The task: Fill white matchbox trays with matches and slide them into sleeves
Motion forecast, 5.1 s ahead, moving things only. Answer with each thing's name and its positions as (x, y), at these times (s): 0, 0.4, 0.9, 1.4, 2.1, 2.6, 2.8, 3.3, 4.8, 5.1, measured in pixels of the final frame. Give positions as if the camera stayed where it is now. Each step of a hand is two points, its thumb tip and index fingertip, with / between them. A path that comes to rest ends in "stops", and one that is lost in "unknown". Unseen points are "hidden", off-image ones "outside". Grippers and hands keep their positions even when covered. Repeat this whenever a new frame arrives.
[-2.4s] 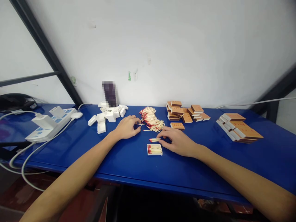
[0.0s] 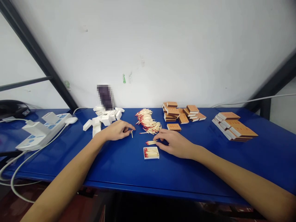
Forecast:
red-tipped match: (132, 134) (136, 135) (142, 135) (134, 135) (147, 137) (146, 136) (146, 137) (146, 136) (151, 141) (151, 140)
left hand: (130, 131)/(136, 131) (133, 134)/(133, 136) (136, 135)/(137, 137) (130, 135)/(130, 136) (144, 136)/(143, 138) (140, 135)/(141, 136) (141, 135)/(141, 137) (141, 136)/(141, 137) (145, 140)/(148, 141) (143, 137)/(147, 138)

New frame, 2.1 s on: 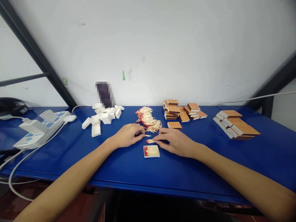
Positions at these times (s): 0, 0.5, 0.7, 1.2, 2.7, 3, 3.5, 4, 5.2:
left hand: (144, 135)/(143, 136) (140, 134)/(141, 135) (141, 134)/(141, 135) (141, 134)/(141, 136) (145, 139)/(148, 140) (143, 135)/(147, 136) (142, 133)/(146, 132) stops

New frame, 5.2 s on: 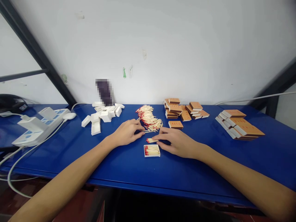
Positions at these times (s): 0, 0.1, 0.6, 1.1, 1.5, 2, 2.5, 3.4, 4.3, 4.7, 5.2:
red-tipped match: (147, 131) (148, 132) (147, 132) (151, 135) (151, 135) (151, 136) (151, 136) (151, 136) hidden hidden hidden
red-tipped match: hidden hidden hidden hidden hidden hidden (145, 128) (145, 135) (151, 135) (151, 134) hidden
left hand: (145, 133)/(145, 132) (146, 132)/(146, 131) (144, 132)/(144, 133) (148, 135)/(150, 136) (145, 135)/(148, 137) (142, 129)/(146, 129) (142, 129)/(145, 128) (143, 132)/(143, 133) (147, 135)/(146, 137) (150, 137)/(148, 137) (155, 142)/(153, 138)
right hand: (158, 142)/(151, 140) (158, 142)/(151, 140) (158, 142)/(151, 140) (158, 142)/(151, 140) (158, 142)/(150, 139) (158, 141)/(151, 137) (159, 139)/(152, 136) (159, 139)/(155, 138) (156, 139)/(154, 138) (155, 139)/(151, 134) (154, 138)/(155, 138)

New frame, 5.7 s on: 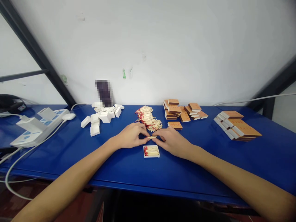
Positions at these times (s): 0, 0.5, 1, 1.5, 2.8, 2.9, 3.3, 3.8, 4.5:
small bunch of red-tipped matches: (152, 138) (153, 138) (150, 147) (151, 148) (152, 148) (152, 148) hidden hidden hidden
left hand: (150, 140)/(150, 140) (151, 140)/(150, 139) (150, 151)/(148, 148) (149, 157)/(149, 147) (150, 151)/(138, 145) (150, 149)/(138, 145) (147, 137)/(146, 137) (148, 142)/(149, 140) (150, 140)/(149, 140)
right hand: (153, 139)/(152, 140) (154, 139)/(153, 141) (153, 147)/(153, 150) (155, 149)/(152, 151) (156, 148)/(156, 152) (156, 148)/(156, 152) (158, 139)/(153, 139) (155, 139)/(154, 142) (155, 139)/(155, 141)

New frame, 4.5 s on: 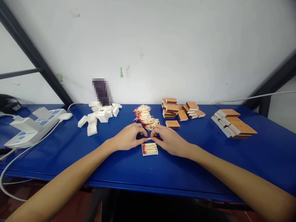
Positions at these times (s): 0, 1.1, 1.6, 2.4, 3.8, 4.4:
white matchbox tray: (150, 149) (151, 149) (152, 147) (152, 147) (153, 140) (153, 139)
orange matchbox sleeve: (173, 124) (173, 124) (173, 124) (173, 124) (172, 128) (169, 137)
left hand: (147, 139)/(147, 139) (149, 158)/(149, 143) (149, 154)/(147, 143) (149, 153)/(149, 145) (150, 145)/(153, 138) (150, 145)/(150, 140)
right hand: (153, 138)/(153, 140) (154, 146)/(155, 149) (156, 144)/(157, 146) (159, 141)/(160, 144) (171, 132)/(168, 130) (167, 142)/(166, 138)

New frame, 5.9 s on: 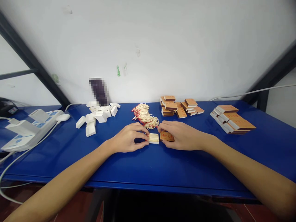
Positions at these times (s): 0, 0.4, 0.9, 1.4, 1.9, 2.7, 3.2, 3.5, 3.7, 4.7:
orange matchbox sleeve: (167, 136) (167, 138) (166, 140) (165, 141) (165, 141) (162, 139) (158, 140) (156, 139) (156, 139) (154, 141)
left hand: (148, 143)/(150, 143) (148, 144)/(147, 142) (147, 144)/(149, 138) (147, 143)/(148, 137) (147, 143)/(149, 135) (148, 145)/(150, 136) (150, 149)/(153, 135) (149, 133)/(143, 139) (149, 134)/(142, 141) (149, 134)/(147, 142)
right hand: (166, 140)/(162, 136) (166, 143)/(161, 137) (164, 145)/(161, 139) (162, 144)/(155, 141) (163, 144)/(157, 141) (160, 145)/(153, 137) (155, 147)/(154, 140) (155, 145)/(153, 140) (155, 145)/(153, 140) (152, 148)/(153, 143)

